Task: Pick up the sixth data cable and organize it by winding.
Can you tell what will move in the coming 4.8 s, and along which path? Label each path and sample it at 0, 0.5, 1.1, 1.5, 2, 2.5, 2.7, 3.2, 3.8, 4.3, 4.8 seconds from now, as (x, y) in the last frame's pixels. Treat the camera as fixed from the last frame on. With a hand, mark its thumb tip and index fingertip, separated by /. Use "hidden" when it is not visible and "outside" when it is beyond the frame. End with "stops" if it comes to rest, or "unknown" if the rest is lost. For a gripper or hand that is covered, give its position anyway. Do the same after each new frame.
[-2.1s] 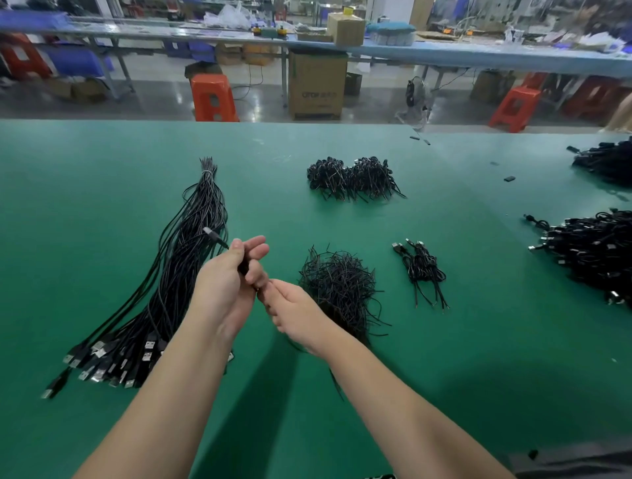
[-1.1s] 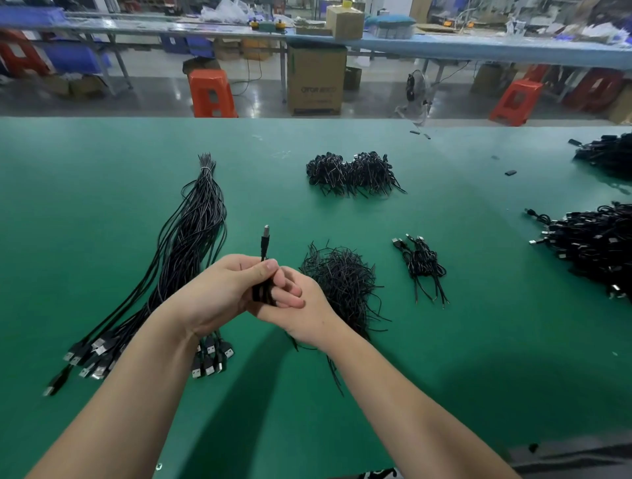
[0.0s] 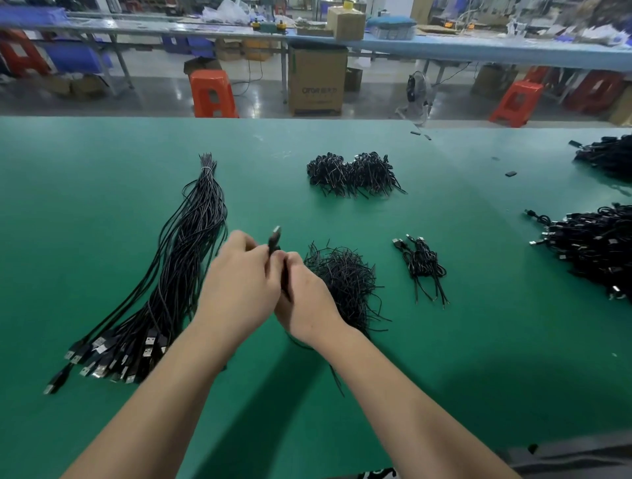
black USB data cable: (283, 277) (268, 276) (298, 264) (309, 268) (305, 268) (275, 281) (276, 278) (288, 269) (295, 294) (277, 289) (273, 296)
black twist tie: (298, 344) (298, 344) (298, 344) (307, 348) (257, 309) (274, 279) (272, 280) (283, 279) (290, 281) (285, 276) (276, 293)
left hand: (277, 249)/(265, 277) (272, 266)/(270, 275) (283, 303)/(279, 294) (305, 342)/(302, 339) (252, 308)/(254, 308) (272, 277)/(279, 284) (271, 275)/(276, 278) (277, 280)/(281, 285) (269, 286)/(286, 288) (278, 273)/(283, 278) (275, 278)/(267, 286)
right hand: (263, 279)/(276, 273) (265, 283)/(267, 289) (298, 264)/(301, 285) (313, 268)/(310, 289) (307, 271)/(307, 292) (278, 286)/(276, 303) (278, 283)/(268, 276) (289, 272)/(270, 275) (288, 285)/(293, 301) (278, 284)/(284, 305) (276, 298)/(284, 308)

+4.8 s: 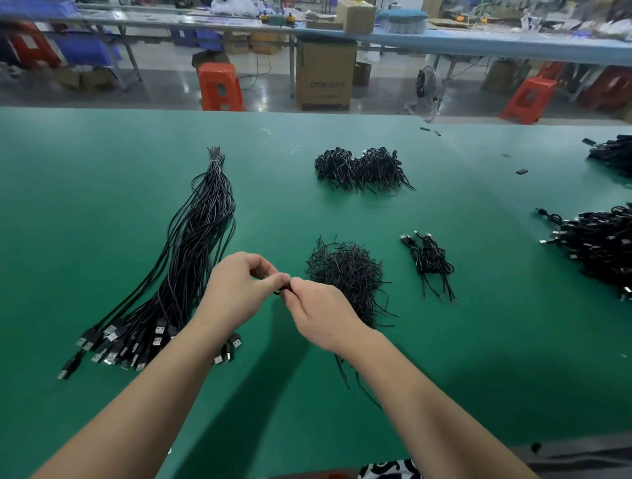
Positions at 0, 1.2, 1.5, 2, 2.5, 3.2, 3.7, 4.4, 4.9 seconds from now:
black USB data cable: (281, 288) (297, 276) (297, 279) (295, 282) (292, 272) (287, 273) (292, 274) (293, 280) (290, 290)
black twist tie: (285, 284) (294, 272) (293, 274) (291, 278) (286, 270) (282, 272) (280, 272) (283, 271) (288, 281)
left hand: (284, 271)/(276, 278) (284, 271)/(283, 268) (279, 275)/(280, 277) (278, 273)/(277, 276) (281, 271)/(280, 278) (277, 272)/(274, 279) (277, 273)/(275, 280) (275, 272)/(276, 279) (263, 286)/(273, 288)
right hand: (284, 290)/(292, 300) (293, 268)/(283, 273) (291, 271)/(282, 277) (292, 273)/(282, 280) (288, 269)/(287, 263) (285, 272)/(283, 273) (292, 272)/(288, 263) (294, 273)/(285, 267) (286, 277)/(279, 293)

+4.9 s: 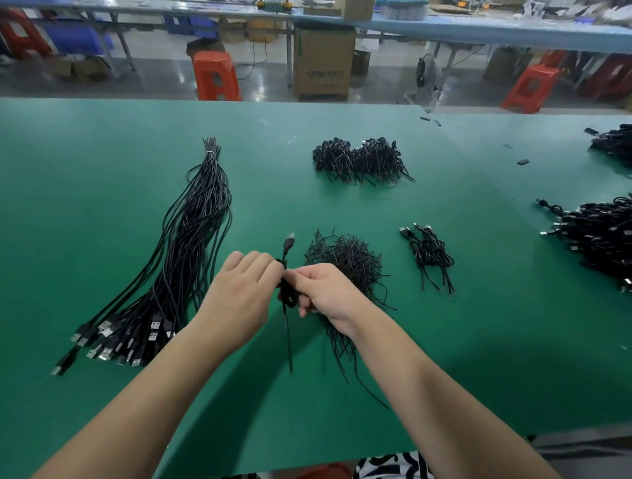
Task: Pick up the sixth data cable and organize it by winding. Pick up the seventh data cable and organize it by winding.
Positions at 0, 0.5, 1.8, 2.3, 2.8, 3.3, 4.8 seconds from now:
black USB data cable: (286, 284) (285, 279) (407, 245) (409, 246) (414, 249) stops
left hand: (259, 280)/(269, 282) (272, 271)/(276, 275) (243, 288)/(233, 274) (243, 287)/(233, 273) (236, 280)/(226, 265) (194, 271)/(202, 261) (258, 264)/(260, 245)
right hand: (283, 270)/(276, 287) (284, 269)/(274, 291) (401, 244)/(413, 247) (414, 247)/(419, 243) (305, 237)/(304, 240) (218, 335)/(221, 312) (265, 276)/(253, 273)

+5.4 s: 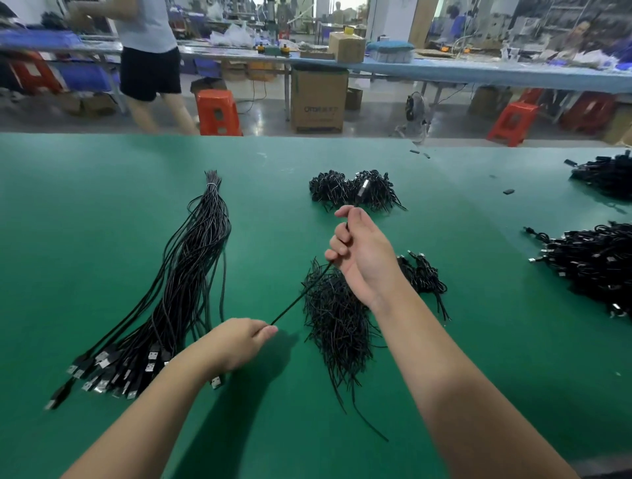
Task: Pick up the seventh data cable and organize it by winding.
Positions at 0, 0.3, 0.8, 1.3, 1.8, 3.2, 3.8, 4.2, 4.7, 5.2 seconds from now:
black USB data cable: (276, 321) (271, 381) (288, 392) (274, 359) (271, 296) (253, 276) (254, 253) (246, 252) (272, 280) (288, 295)
left hand: (277, 326)/(271, 336) (272, 287)/(278, 285) (278, 257)/(300, 269) (257, 236)/(274, 269) (260, 252)/(282, 259) (263, 245)/(284, 271) (248, 231)/(269, 236) (245, 221)/(259, 230) (279, 250)/(293, 269) (303, 268)/(314, 294)
right hand: (351, 211)/(336, 217) (312, 242)/(295, 246) (269, 273)/(263, 295) (272, 278)/(285, 297) (271, 269)/(276, 290) (283, 270)/(289, 289) (280, 265)/(285, 287) (270, 288)/(273, 309) (261, 297)/(268, 289) (275, 314)/(294, 306)

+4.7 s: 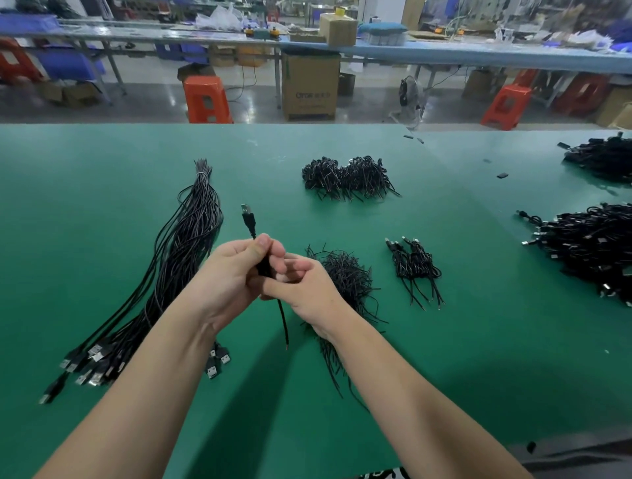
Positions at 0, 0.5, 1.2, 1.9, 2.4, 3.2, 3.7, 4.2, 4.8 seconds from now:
black USB data cable: (265, 268) (281, 283) (286, 280) (281, 268) (278, 267) (337, 255) (340, 258) (327, 258) (302, 268)
black twist tie: hidden hidden hidden hidden hidden hidden (310, 315) (291, 309) (299, 274)
left hand: (270, 238)/(285, 257) (296, 255)/(307, 281) (292, 246)/(305, 276) (283, 252)/(281, 272) (285, 259)/(282, 271) (291, 309)/(295, 311) (304, 311)/(307, 316) (278, 308)/(283, 315) (291, 269)/(296, 277)
right hand: (254, 285)/(261, 278) (269, 302)/(288, 294) (273, 292)/(277, 279) (289, 275)/(289, 275) (283, 276)/(270, 283) (339, 255)/(332, 274) (343, 259)/(335, 277) (330, 258)/(326, 278) (304, 269)/(295, 282)

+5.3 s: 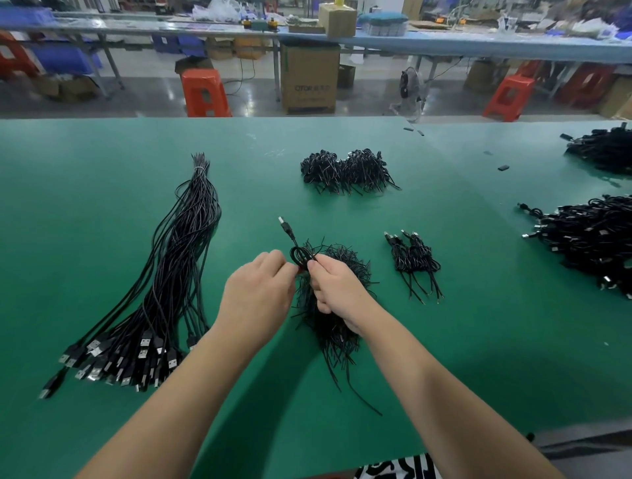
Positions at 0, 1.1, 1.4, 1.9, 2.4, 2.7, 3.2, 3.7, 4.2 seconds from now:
black USB data cable: (305, 261) (289, 277) (288, 275) (292, 280) (289, 281) (274, 270) (287, 264) (304, 286) (291, 272)
black twist tie: (301, 267) (292, 272) (290, 270) (292, 275) (288, 279) (264, 267) (280, 265) (296, 272) (287, 268)
left hand: (286, 275)/(286, 278) (287, 267)/(291, 272) (283, 258)/(282, 270) (288, 274)/(291, 279) (285, 281)/(282, 284) (259, 268)/(257, 274) (279, 270)/(279, 275) (288, 277)/(288, 283) (281, 266)/(279, 271)
right hand: (309, 262)/(316, 278) (287, 283)/(297, 294) (289, 278)/(302, 291) (297, 281)/(303, 288) (300, 289)/(304, 293) (296, 247)/(292, 249) (285, 259)/(284, 269) (288, 262)/(290, 265) (289, 267)/(286, 270)

